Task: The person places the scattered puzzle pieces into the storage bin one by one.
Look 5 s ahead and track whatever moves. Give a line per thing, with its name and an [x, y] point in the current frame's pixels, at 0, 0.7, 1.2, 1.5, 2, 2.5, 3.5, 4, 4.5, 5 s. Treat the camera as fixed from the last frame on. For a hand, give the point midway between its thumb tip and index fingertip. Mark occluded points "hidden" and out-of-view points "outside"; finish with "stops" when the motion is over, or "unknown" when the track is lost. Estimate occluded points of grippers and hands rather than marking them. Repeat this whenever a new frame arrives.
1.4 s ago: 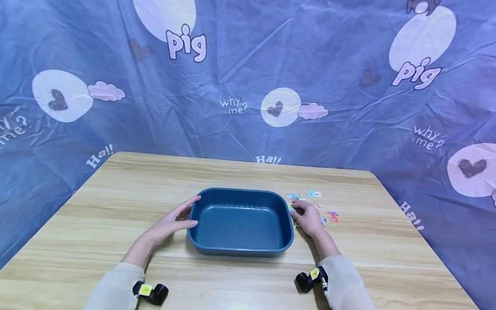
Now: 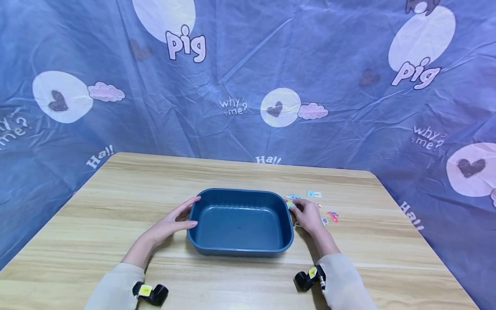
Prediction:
green and red puzzle piece: [291, 205] [290, 197] [291, 191] [291, 185] [285, 177] [271, 178] [239, 184] [226, 189] [220, 196] [218, 200]
right hand: [298, 206] [301, 199] [304, 192] [304, 186] [297, 179] [284, 180] [251, 187] [237, 192] [231, 197] [228, 203]

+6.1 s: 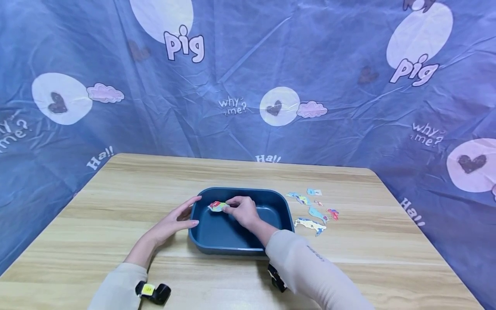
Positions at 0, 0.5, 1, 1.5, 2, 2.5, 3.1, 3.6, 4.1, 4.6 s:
right hand: [227, 208] [225, 210] [225, 210] [224, 209] [224, 207] [225, 204] [237, 187] [264, 175] [298, 178] [317, 186]

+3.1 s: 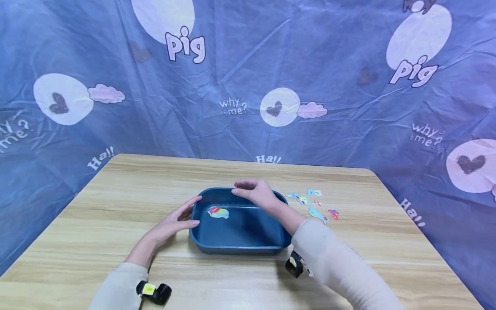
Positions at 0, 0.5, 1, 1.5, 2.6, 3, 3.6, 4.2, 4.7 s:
right hand: [237, 188] [264, 175] [299, 178] [317, 186] [331, 195] [330, 196] [326, 201] stops

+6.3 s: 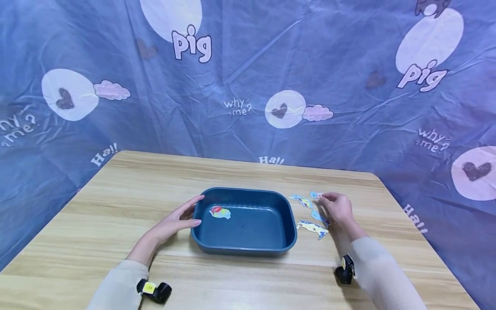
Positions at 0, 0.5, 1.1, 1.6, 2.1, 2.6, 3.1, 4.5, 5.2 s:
tiny white and pink puzzle piece: [316, 199] [314, 188] [299, 181] [285, 177] [272, 178] [258, 184] [245, 189] [238, 201] [236, 209]
right hand: [328, 198] [323, 189] [306, 182] [292, 178] [278, 179] [263, 186] [251, 192] [243, 205] [241, 211]

